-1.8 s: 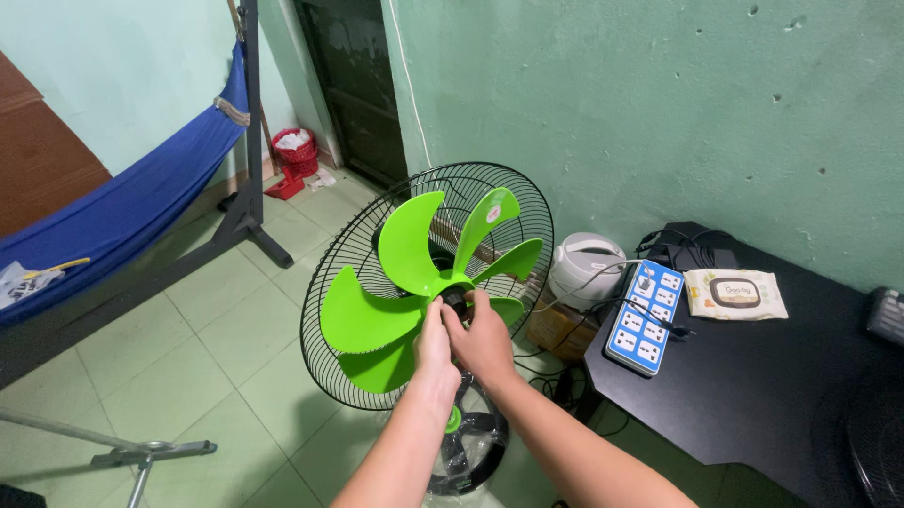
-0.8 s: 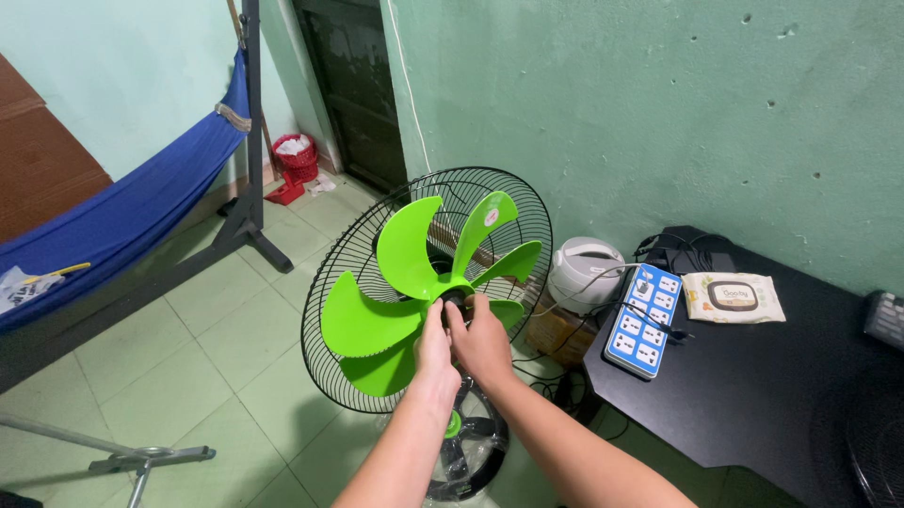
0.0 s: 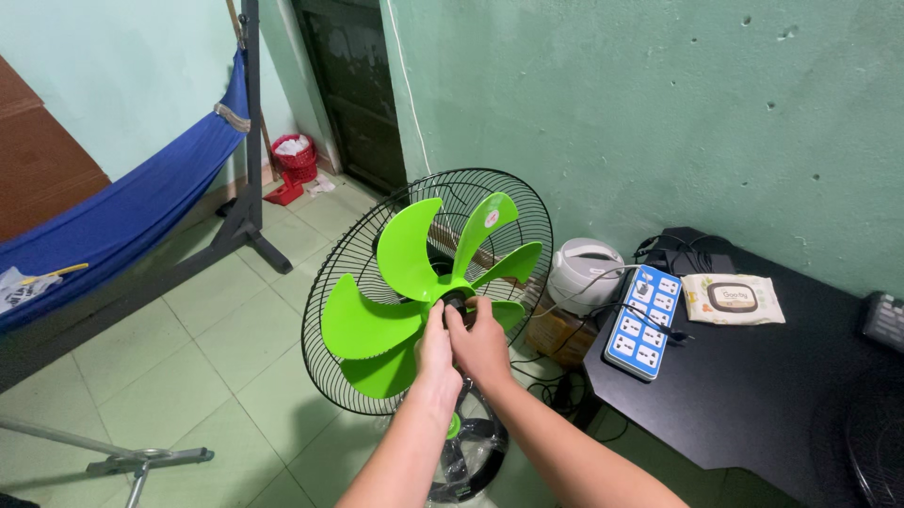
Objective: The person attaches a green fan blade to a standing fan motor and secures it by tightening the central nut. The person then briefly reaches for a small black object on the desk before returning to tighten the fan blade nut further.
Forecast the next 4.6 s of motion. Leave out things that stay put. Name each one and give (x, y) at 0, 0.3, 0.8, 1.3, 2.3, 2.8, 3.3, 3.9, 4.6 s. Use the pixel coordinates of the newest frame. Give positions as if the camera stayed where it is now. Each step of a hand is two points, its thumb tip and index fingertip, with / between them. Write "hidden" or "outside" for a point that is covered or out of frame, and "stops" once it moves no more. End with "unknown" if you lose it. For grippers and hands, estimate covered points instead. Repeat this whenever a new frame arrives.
left hand: (436, 303)/(457, 306) (434, 304)/(454, 308) (435, 304)/(454, 307) (434, 304)/(453, 309) (432, 305)/(449, 311) (435, 305)/(454, 322) (435, 305)/(451, 308) (435, 304)/(455, 325) (436, 304)/(457, 326)
right hand: (448, 309)/(468, 306) (446, 307)/(467, 300) (442, 320)/(467, 304) (441, 317)/(462, 295) (439, 316)/(464, 298) (448, 305)/(468, 304) (440, 315)/(462, 299) (454, 298)/(454, 324) (452, 303)/(458, 329)

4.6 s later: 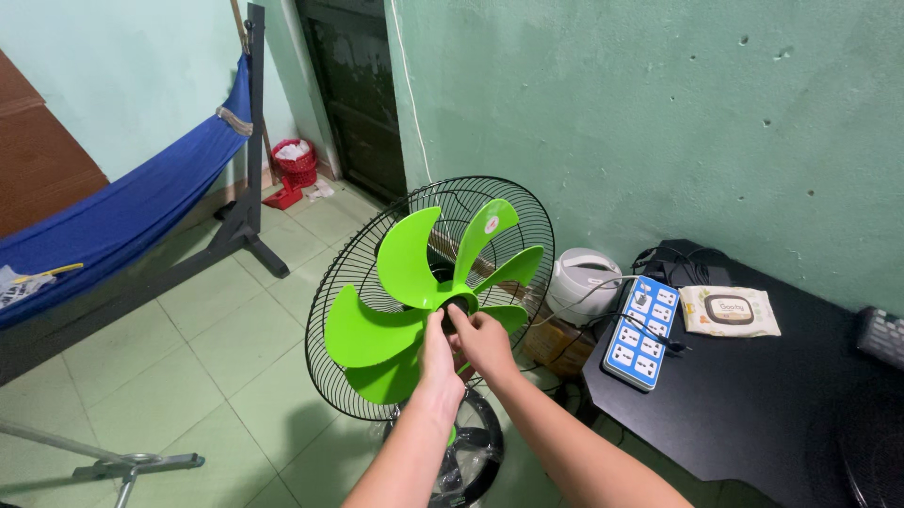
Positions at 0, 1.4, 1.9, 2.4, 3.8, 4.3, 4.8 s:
left hand: (437, 310)/(458, 333) (430, 304)/(454, 332) (429, 305)/(454, 335) (431, 304)/(459, 333) (411, 290)/(398, 288) (429, 294)/(430, 318) (431, 294)/(423, 319)

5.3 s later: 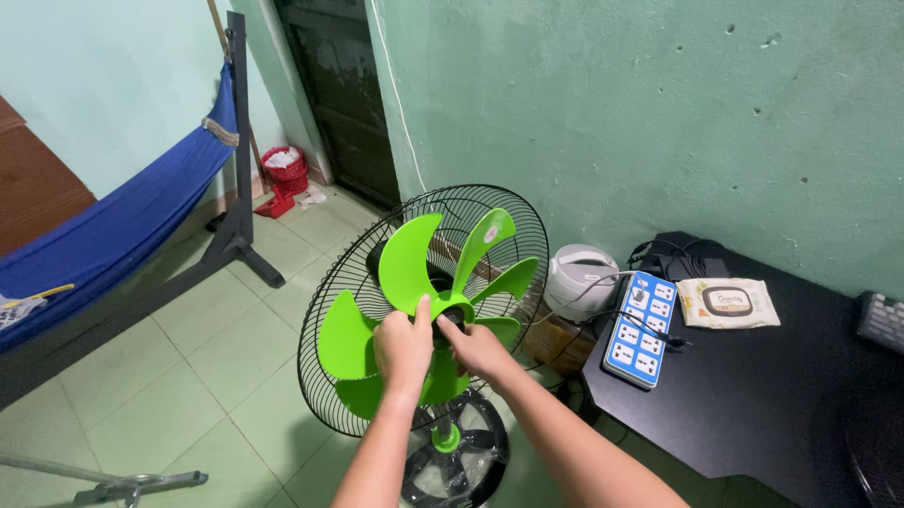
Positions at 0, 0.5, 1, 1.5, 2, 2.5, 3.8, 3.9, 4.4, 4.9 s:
left hand: (427, 298)/(418, 330) (431, 300)/(424, 327) (430, 301)/(426, 325) (427, 303)/(424, 333) (428, 303)/(424, 325) (402, 313)/(396, 318) (445, 321)/(465, 333) stops
right hand: (439, 319)/(449, 351) (456, 314)/(443, 349) (449, 315)/(454, 348) (440, 321)/(443, 351) (437, 327)/(451, 345) (478, 320)/(486, 299) (481, 328)/(494, 292) (480, 334)/(492, 298) (484, 329)/(496, 301) (479, 337)/(484, 321)

